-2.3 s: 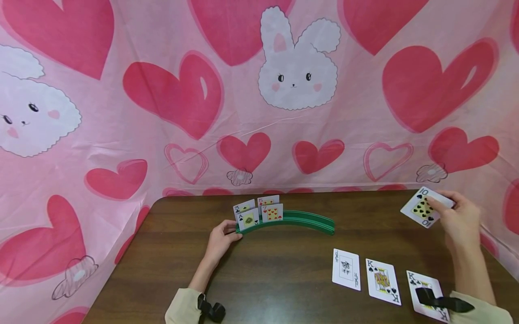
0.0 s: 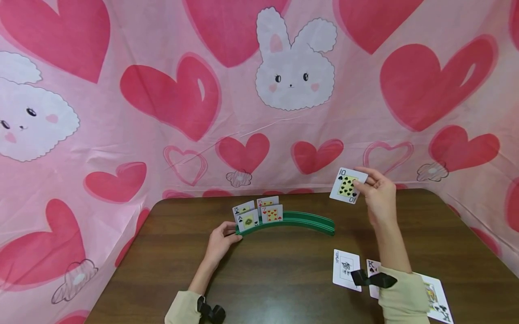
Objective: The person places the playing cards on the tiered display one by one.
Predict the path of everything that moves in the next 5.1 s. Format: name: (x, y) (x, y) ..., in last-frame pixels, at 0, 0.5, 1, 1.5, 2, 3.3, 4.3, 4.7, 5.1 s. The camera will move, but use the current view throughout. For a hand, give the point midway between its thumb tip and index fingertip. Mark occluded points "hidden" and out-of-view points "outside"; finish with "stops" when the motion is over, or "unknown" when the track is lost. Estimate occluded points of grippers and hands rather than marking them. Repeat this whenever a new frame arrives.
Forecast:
ten of spades playing card: (348, 186) (339, 188) (324, 191) (312, 194) (302, 199) (293, 205) stops
right hand: (355, 174) (345, 179) (329, 184) (317, 187) (307, 194) (298, 201) (348, 202) (352, 214) (349, 238)

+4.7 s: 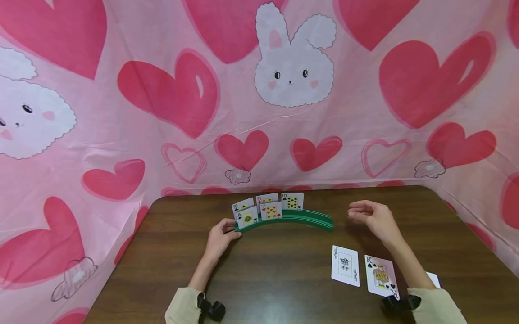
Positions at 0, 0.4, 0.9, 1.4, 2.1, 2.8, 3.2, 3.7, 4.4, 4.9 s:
joker playing card: (345, 265) (345, 265) (344, 264) (352, 246) (364, 201) (348, 190) (337, 191) (329, 194) (322, 198) (319, 200)
right hand: (351, 211) (348, 235) (345, 260) (367, 227) (368, 185) (361, 178) (351, 183) (343, 187) (333, 189) (328, 191)

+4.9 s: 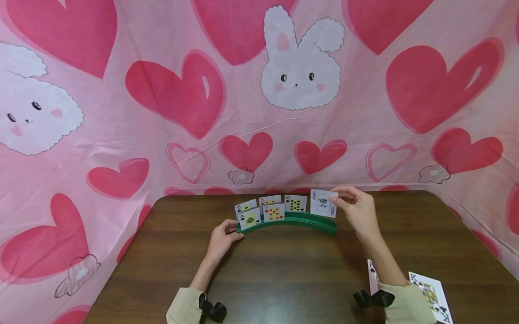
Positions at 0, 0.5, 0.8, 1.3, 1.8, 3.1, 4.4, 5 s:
joker playing card: (324, 203) (321, 204) (321, 205) (317, 207) (312, 210) (302, 214) stops
right hand: (332, 194) (330, 195) (329, 197) (326, 200) (320, 204) (310, 211) (325, 206) (369, 225)

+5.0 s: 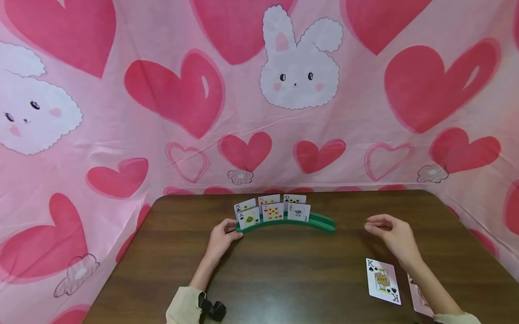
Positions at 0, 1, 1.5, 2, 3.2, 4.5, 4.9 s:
king of spades playing card: (383, 281) (379, 277) (372, 268) (370, 250) (360, 218) (331, 189) (326, 189)
right hand: (368, 224) (371, 255) (372, 253) (379, 235) (370, 205) (352, 181) (348, 185)

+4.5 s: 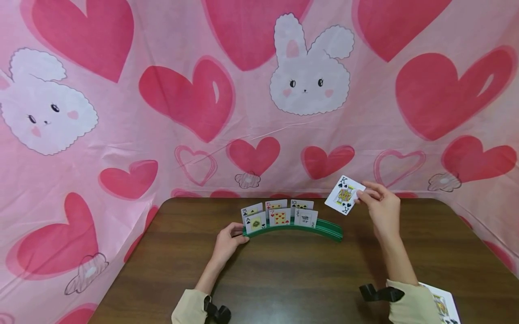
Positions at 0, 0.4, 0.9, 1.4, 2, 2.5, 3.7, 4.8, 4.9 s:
king of spades playing card: (345, 195) (342, 197) (335, 201) (333, 203) (330, 207) stops
right hand: (361, 188) (357, 191) (349, 195) (346, 196) (342, 201) (339, 203) stops

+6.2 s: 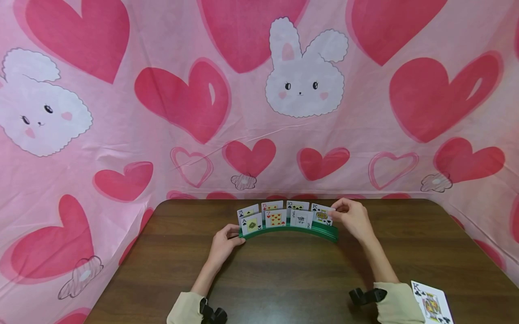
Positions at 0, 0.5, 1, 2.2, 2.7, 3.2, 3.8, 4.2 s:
king of clubs playing card: (431, 304) (431, 304) (431, 304) hidden hidden (405, 268) (390, 245) (391, 240)
right hand: (331, 212) (334, 213) (358, 228) unknown

